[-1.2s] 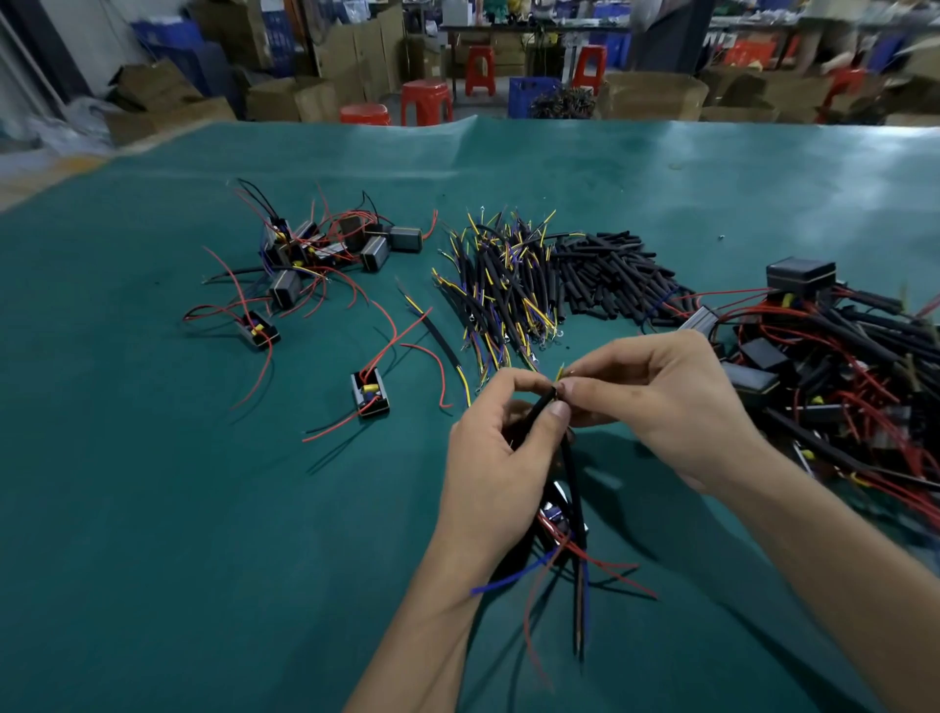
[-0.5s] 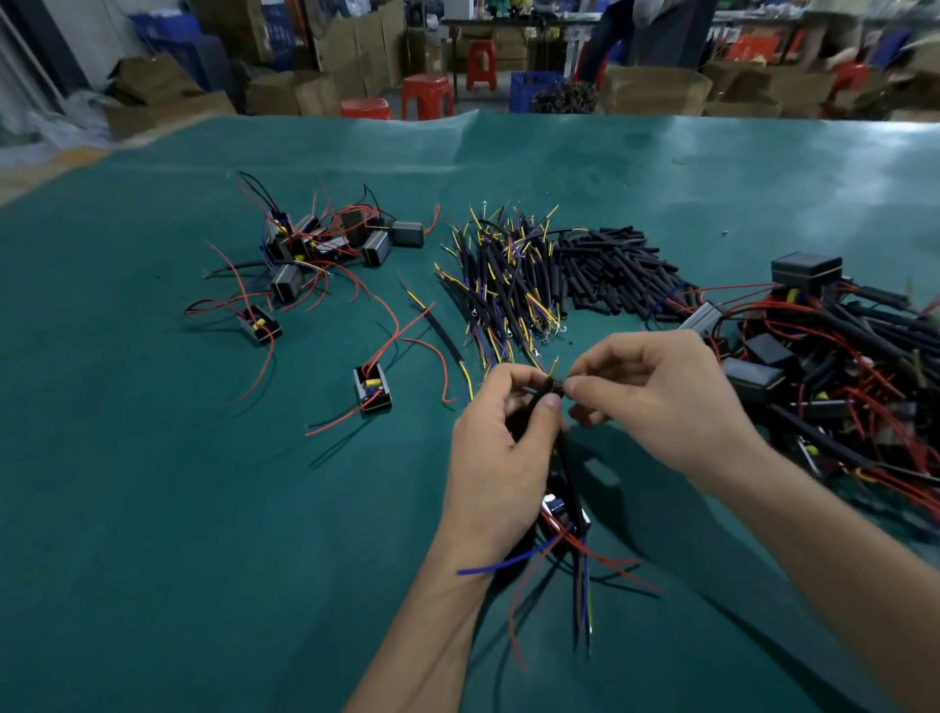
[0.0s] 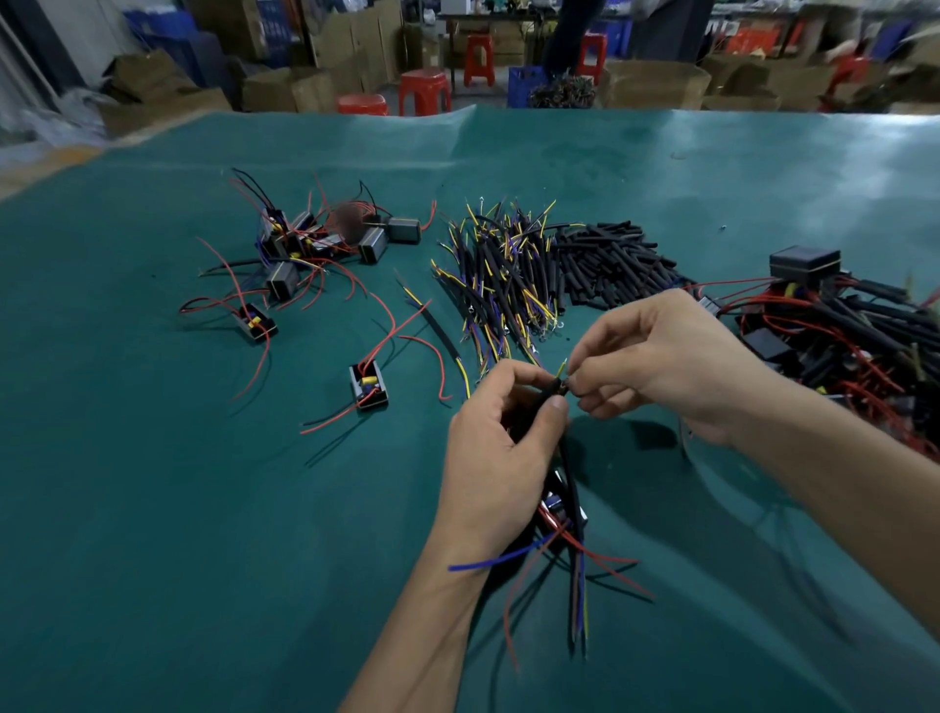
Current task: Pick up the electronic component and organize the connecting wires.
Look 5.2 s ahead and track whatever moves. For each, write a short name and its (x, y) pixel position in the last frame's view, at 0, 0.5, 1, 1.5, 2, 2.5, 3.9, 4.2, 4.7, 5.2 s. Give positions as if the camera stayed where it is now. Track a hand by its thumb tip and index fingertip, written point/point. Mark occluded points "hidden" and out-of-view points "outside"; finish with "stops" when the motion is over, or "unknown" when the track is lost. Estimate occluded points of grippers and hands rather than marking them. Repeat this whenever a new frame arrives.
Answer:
small electronic module with colored wires and black sleeved cable: (557, 507) (555, 502) (557, 505) (554, 503) (556, 503) (555, 498) (591, 523) (582, 520) (587, 524) (564, 517)
left hand: (564, 400)/(560, 389) (555, 400)/(553, 393) (568, 408)/(567, 402) (561, 404)/(562, 398) (567, 407)/(564, 403) (558, 405)/(559, 403) (636, 439)/(632, 430) (598, 429)/(603, 412) (594, 443)/(609, 428) (570, 435)/(568, 434)
right hand: (575, 385)/(582, 384) (568, 379)/(568, 375) (577, 397)/(589, 411) (583, 397)/(589, 398) (585, 380)/(563, 360) (588, 381)/(589, 386) (643, 421)/(649, 409) (651, 416)/(654, 406) (615, 435)/(630, 422) (640, 433)/(663, 429)

